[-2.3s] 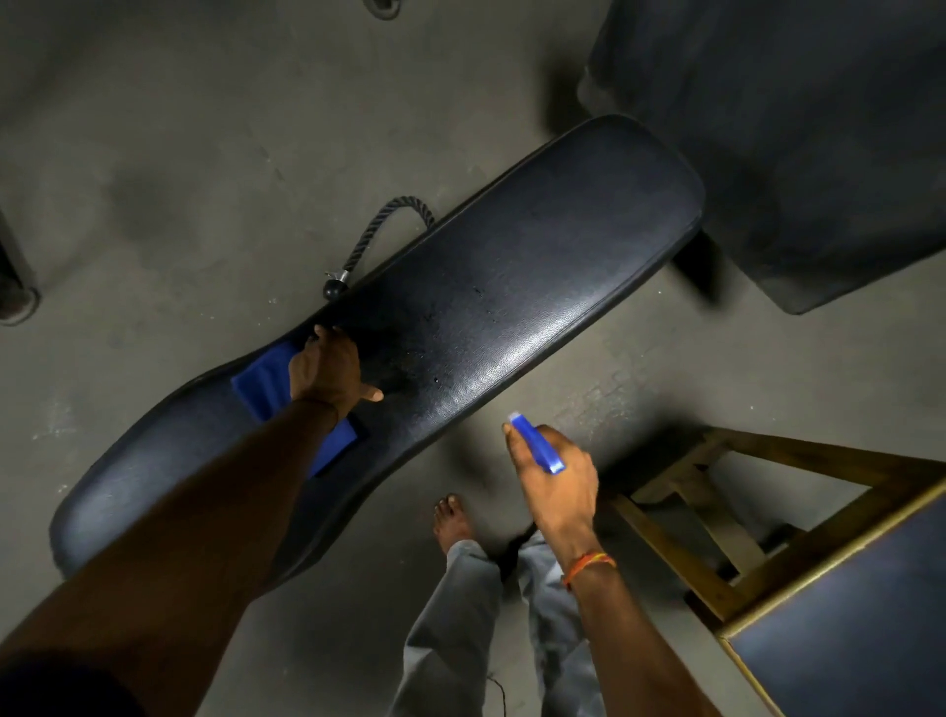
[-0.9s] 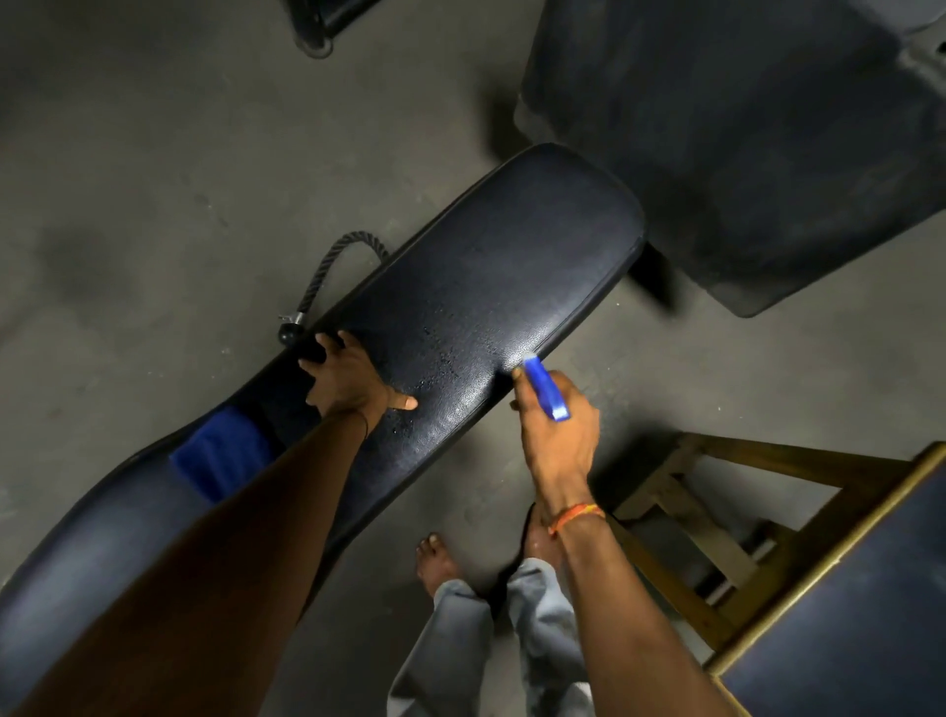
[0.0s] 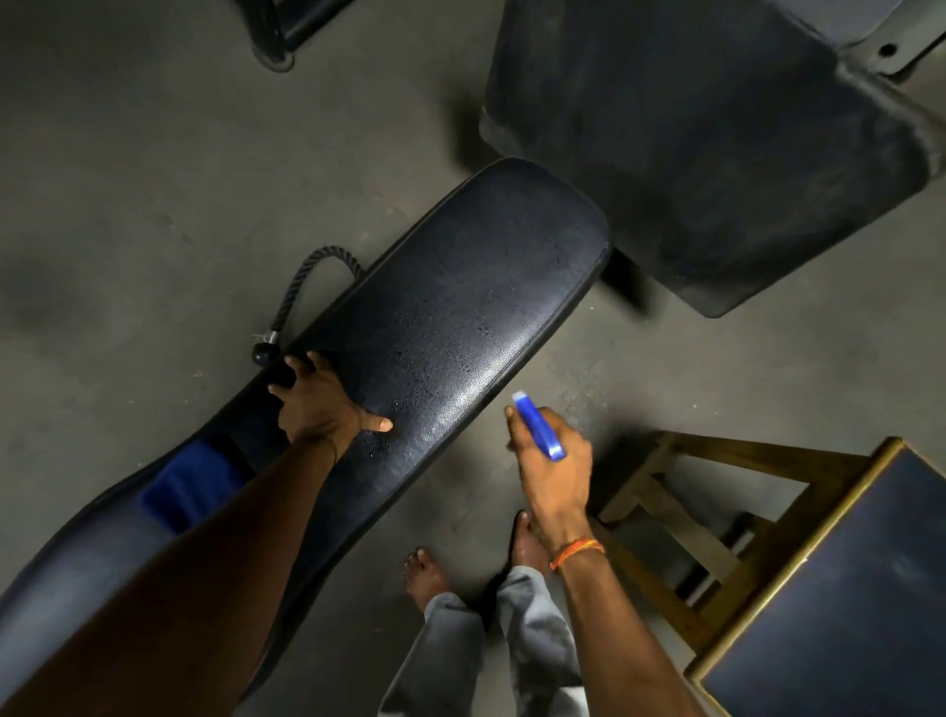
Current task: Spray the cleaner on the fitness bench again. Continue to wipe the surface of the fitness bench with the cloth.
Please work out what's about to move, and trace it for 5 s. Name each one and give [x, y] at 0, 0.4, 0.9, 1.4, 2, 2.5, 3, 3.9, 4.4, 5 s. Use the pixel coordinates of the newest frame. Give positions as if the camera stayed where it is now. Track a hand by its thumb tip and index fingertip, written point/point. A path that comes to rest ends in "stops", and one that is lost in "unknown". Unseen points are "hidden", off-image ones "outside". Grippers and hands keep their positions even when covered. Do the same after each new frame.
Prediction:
spray bottle with blue nozzle: [540, 446] [582, 418] [576, 465] [472, 495] [371, 481] [85, 576] [45, 617] [62, 637] stops
folded blue cloth: [201, 492] [201, 492] [201, 492] [201, 492] [201, 492] [201, 492] [201, 492] [289, 511] [226, 460] [306, 481]
left hand: [391, 431]/[310, 351] [391, 430]/[308, 350] [390, 432]/[310, 350] [385, 472]/[347, 420] [424, 542]/[372, 488] [231, 589]/[154, 552] [148, 605]/[51, 599] [237, 621]/[198, 597] [255, 595]/[219, 563] [249, 507]/[214, 475]
right hand: [513, 410]/[521, 438] [574, 352]/[568, 383] [558, 395]/[557, 421] [439, 441]/[450, 464] [294, 459]/[311, 456] [332, 476]/[316, 468] [270, 520]/[252, 516] [311, 547]/[281, 500] [199, 487]/[184, 439] [289, 505]/[273, 455]

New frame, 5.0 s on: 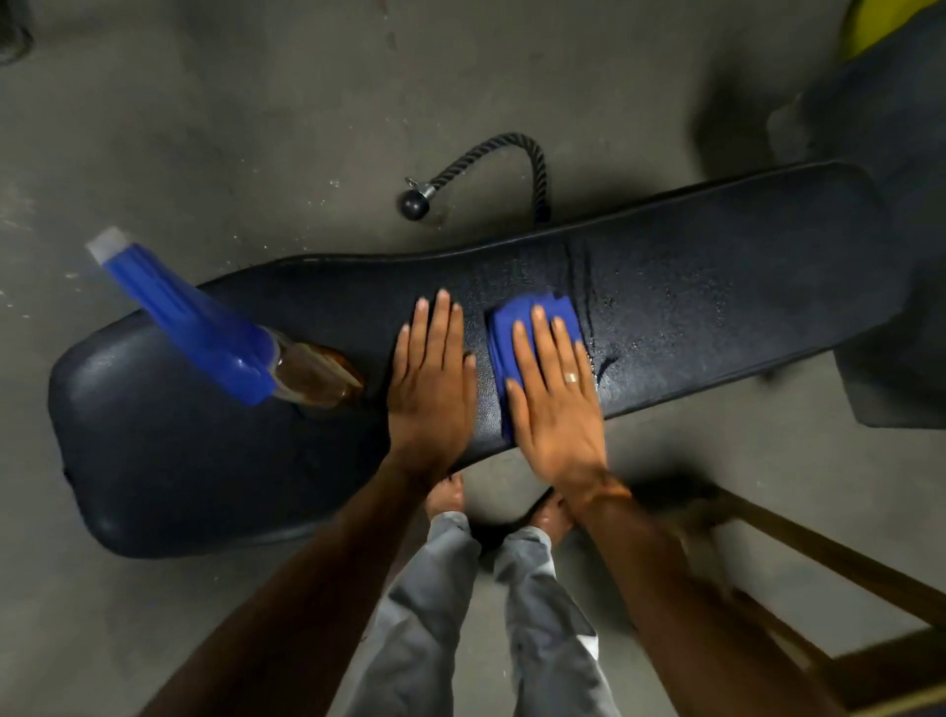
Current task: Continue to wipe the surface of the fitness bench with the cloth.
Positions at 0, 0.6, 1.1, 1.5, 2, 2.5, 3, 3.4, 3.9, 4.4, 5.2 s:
folded blue cloth: [538, 365] [566, 368] [597, 369] [614, 304] [572, 285] [636, 316] [673, 264] [665, 225] [691, 211] [714, 214] [756, 305]
left hand: [467, 358]/[448, 306] [474, 338]/[450, 284] [471, 338]/[448, 283] [472, 338]/[449, 283] [474, 335]/[453, 283] [497, 312]/[475, 265] [583, 282]/[570, 231] [582, 281]/[568, 230] [582, 281]/[568, 230] [581, 281]/[568, 230] [622, 269]/[593, 222]
right hand: [513, 379]/[524, 323] [541, 382]/[555, 322] [572, 382]/[590, 331] [589, 318]/[611, 268] [551, 305]/[562, 250] [606, 330]/[618, 272] [650, 273]/[669, 218] [648, 218]/[662, 170] [675, 202]/[692, 160] [697, 209]/[715, 167] [742, 318]/[756, 270]

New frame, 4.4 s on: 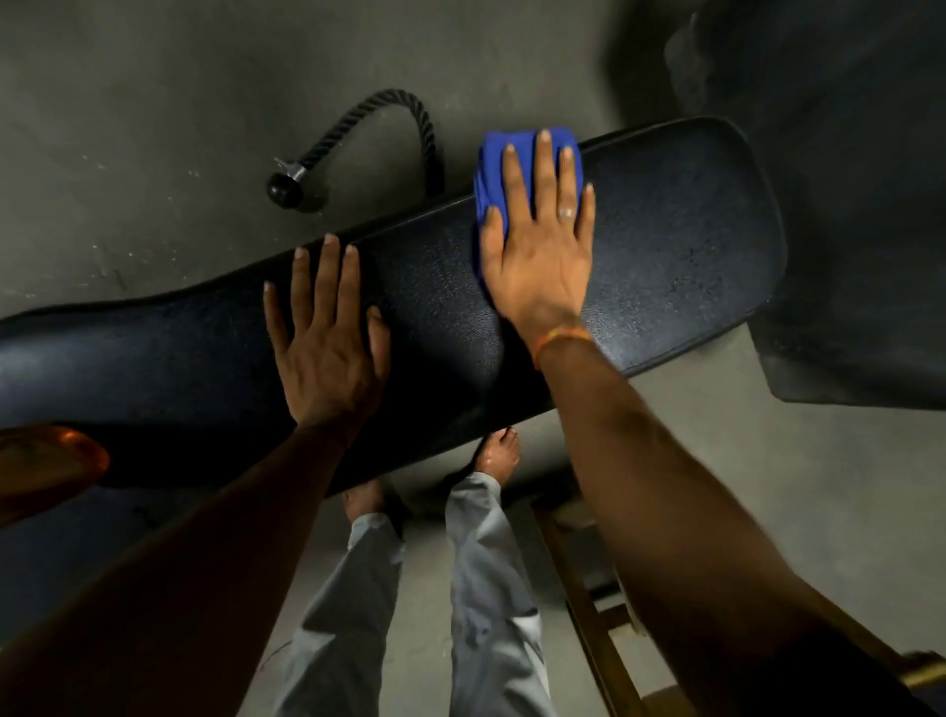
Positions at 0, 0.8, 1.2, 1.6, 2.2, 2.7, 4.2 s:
folded blue cloth: [529, 207] [586, 317] [616, 217] [627, 166] [674, 165] [708, 154] [743, 157]
left hand: [365, 311]/[338, 251] [412, 291]/[374, 235] [521, 244]/[484, 182] [522, 244]/[484, 182] [523, 245]/[486, 182] [550, 260]/[534, 194] [597, 211]/[589, 144]
right hand: [496, 207]/[519, 148] [561, 336]/[578, 276] [592, 228]/[614, 166] [603, 158]/[626, 103] [656, 171]/[686, 114] [691, 160]/[716, 104] [720, 164]/[749, 120]

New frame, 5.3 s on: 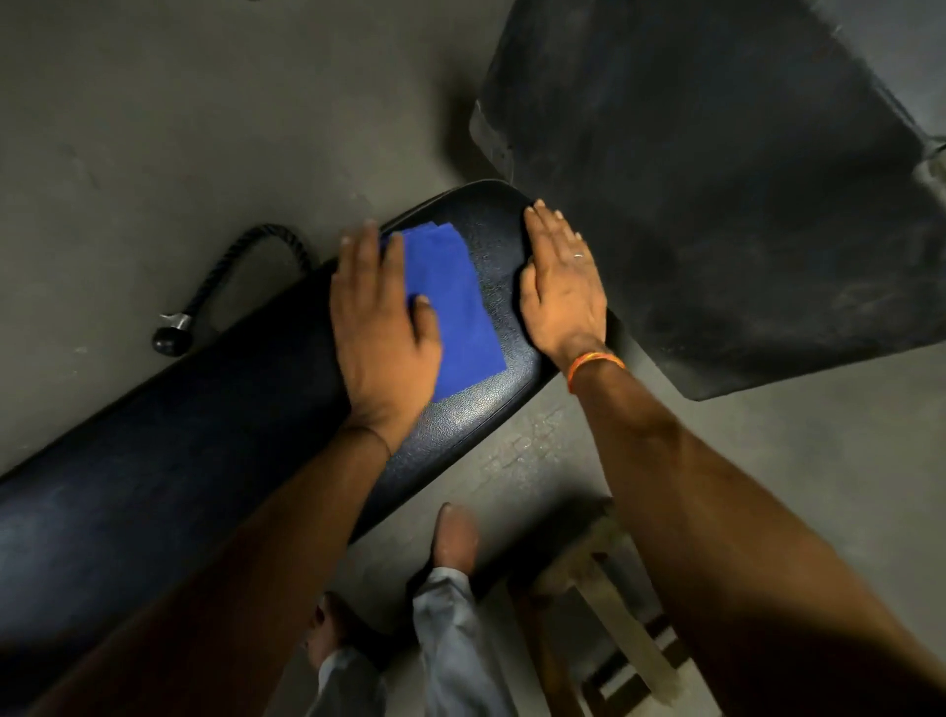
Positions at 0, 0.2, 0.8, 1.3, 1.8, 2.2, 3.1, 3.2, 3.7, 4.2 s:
folded blue cloth: [443, 310] [442, 299] [458, 281] [465, 356] [417, 382] [378, 395] [316, 347] [319, 420] [252, 429] [229, 439]
left hand: [416, 295]/[385, 237] [462, 278]/[425, 228] [484, 268]/[461, 206] [497, 351]/[482, 290] [442, 378]/[426, 317] [405, 392]/[376, 331] [341, 348]/[303, 292] [355, 432]/[319, 372] [286, 441]/[243, 383] [262, 443]/[215, 388]
right hand: [534, 268]/[535, 214] [532, 260]/[538, 208] [531, 255]/[537, 210] [529, 264]/[535, 212] [461, 295]/[449, 239] [423, 296]/[447, 238] [405, 319]/[403, 258] [396, 320]/[403, 259] [323, 386]/[325, 314] [314, 394]/[295, 329]

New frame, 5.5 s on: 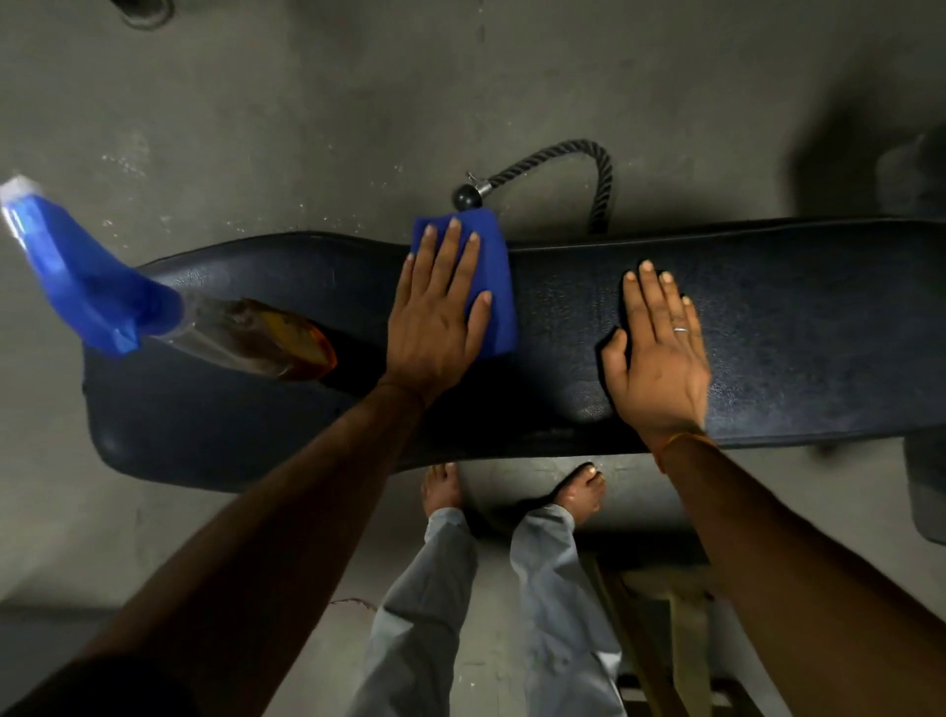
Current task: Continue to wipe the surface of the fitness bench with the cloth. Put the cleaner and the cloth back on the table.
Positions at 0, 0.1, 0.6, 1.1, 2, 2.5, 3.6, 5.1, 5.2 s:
spray bottle with blue nozzle: [192, 319] [192, 319] [192, 319] [192, 319] [257, 316] [55, 374] [269, 519] outside outside
folded blue cloth: [464, 284] [460, 300] [423, 310] [413, 334] [390, 384] [314, 355] [498, 544] outside outside
left hand: [482, 295]/[464, 240] [482, 317]/[461, 265] [440, 329]/[420, 277] [433, 357]/[412, 305] [332, 359]/[233, 311] [177, 392]/[113, 369] [306, 620]/[253, 497] outside outside
right hand: [626, 330]/[641, 273] [626, 331]/[641, 274] [554, 330]/[600, 283] [551, 329]/[592, 282] [392, 392]/[398, 335] [285, 375]/[304, 314] [496, 535]/[545, 511] outside outside

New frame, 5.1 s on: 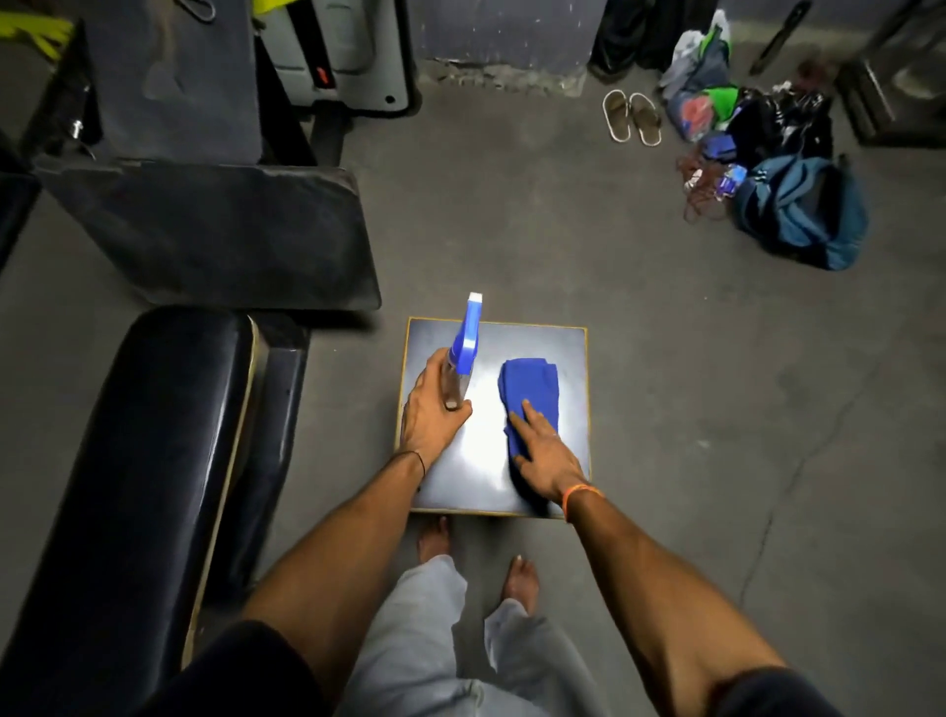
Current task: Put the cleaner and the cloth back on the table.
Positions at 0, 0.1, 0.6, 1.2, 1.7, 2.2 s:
folded blue cloth: [531, 405] [529, 405] [528, 405] [529, 396] [501, 408] [521, 406]
left hand: [468, 407]/[448, 358] [465, 407]/[447, 357] [473, 412]/[427, 368] [467, 407]/[434, 379] [456, 423]/[418, 388] [441, 465]/[413, 432]
right hand: [517, 457]/[514, 413] [514, 459]/[515, 408] [531, 425]/[551, 405] [539, 400]/[549, 397] [508, 435]/[524, 420] [543, 451]/[547, 431]

